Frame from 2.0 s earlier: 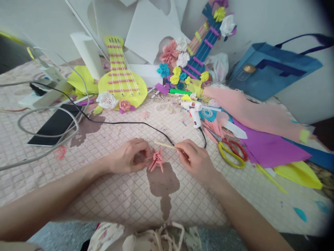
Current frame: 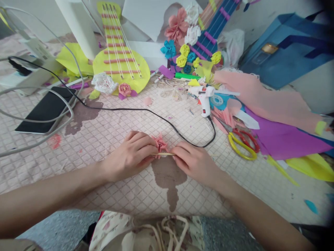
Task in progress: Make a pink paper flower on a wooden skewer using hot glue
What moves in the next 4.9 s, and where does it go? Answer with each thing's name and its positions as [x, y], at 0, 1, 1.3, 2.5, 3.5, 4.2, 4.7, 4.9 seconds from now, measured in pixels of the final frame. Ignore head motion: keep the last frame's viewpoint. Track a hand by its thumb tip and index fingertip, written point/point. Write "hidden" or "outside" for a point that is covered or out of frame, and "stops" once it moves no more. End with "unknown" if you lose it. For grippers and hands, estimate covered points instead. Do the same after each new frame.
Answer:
wooden skewer: [170, 154] [170, 154] [170, 154] [179, 150] [176, 150] stops
small pink paper flower: [159, 146] [160, 146] [161, 145] [162, 141] stops
left hand: [153, 155]/[157, 155] [155, 155]/[158, 154] [154, 154]/[157, 154] [154, 151]/[160, 153] [157, 150]/[161, 152] [161, 151]/[164, 150] stops
right hand: [175, 156]/[172, 157] [175, 156]/[172, 156] [175, 156]/[172, 157] [187, 151]/[182, 151] [183, 152]/[180, 153] stops

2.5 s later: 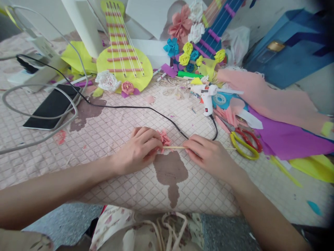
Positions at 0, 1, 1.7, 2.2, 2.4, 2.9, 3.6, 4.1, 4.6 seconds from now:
left hand: [155, 148]/[161, 151] [159, 148]/[163, 149] [163, 149]/[166, 148] stops

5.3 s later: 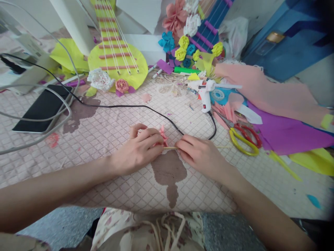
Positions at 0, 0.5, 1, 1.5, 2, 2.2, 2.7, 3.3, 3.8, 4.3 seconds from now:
wooden skewer: [175, 148] [175, 148] [174, 148] [175, 147] [183, 146] [186, 142] [174, 144] [170, 142] [174, 148] [159, 148]
left hand: [161, 149]/[163, 151] [162, 149]/[164, 150] [159, 148]/[163, 149] [160, 148]/[163, 149] [157, 148]/[161, 147] [159, 147]/[162, 145] [153, 146]/[155, 145] [152, 141]/[153, 141] [153, 142]/[154, 143] [158, 145]/[156, 142]
right hand: [180, 149]/[178, 150] [180, 150]/[179, 151] [180, 150]/[178, 150] [180, 149]/[179, 151] [189, 147]/[185, 147] [189, 145]/[185, 144] [179, 145]/[174, 144] [176, 144]/[171, 143] [174, 148]/[171, 148] [162, 145]/[162, 147]

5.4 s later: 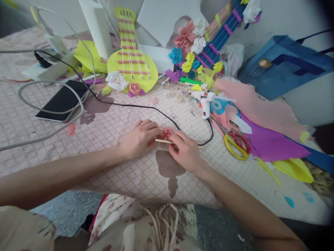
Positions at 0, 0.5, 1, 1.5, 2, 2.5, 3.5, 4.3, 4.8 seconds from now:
left hand: [159, 140]/[163, 139] [164, 140]/[164, 139] [163, 140]/[163, 140] [164, 141]/[163, 141] stops

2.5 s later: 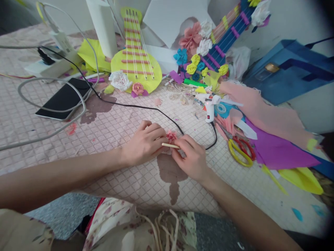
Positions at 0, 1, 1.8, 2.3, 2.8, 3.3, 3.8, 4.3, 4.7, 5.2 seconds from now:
small pink paper flower: [171, 138] [170, 139] [171, 139] [171, 138] [171, 139] [171, 141] [172, 143] [175, 143] stops
left hand: [167, 144]/[166, 144] [168, 145]/[167, 144] [169, 145]/[168, 143] [169, 144]/[168, 143] [169, 144]/[168, 143] [167, 144]/[163, 144] [167, 147]/[164, 148] [167, 148]/[169, 148] [170, 150]/[173, 148] [170, 150]/[173, 150]
right hand: [175, 147]/[172, 147] [177, 147]/[172, 148] [178, 147]/[174, 149] [177, 147]/[174, 148] [177, 147]/[173, 149] [182, 148]/[180, 149] [183, 151]/[182, 153] [180, 152]/[181, 154] stops

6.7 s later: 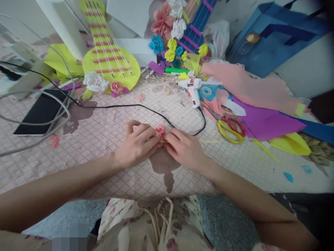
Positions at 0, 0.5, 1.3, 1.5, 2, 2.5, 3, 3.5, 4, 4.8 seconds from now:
right hand: [167, 142]/[165, 142] [167, 143]/[166, 141] [168, 143]/[165, 143] [167, 142]/[163, 144] [165, 142]/[162, 145] [165, 143]/[162, 143] [165, 144]/[164, 146] [165, 145]/[164, 146] [165, 145]/[161, 148] [168, 146]/[167, 147]

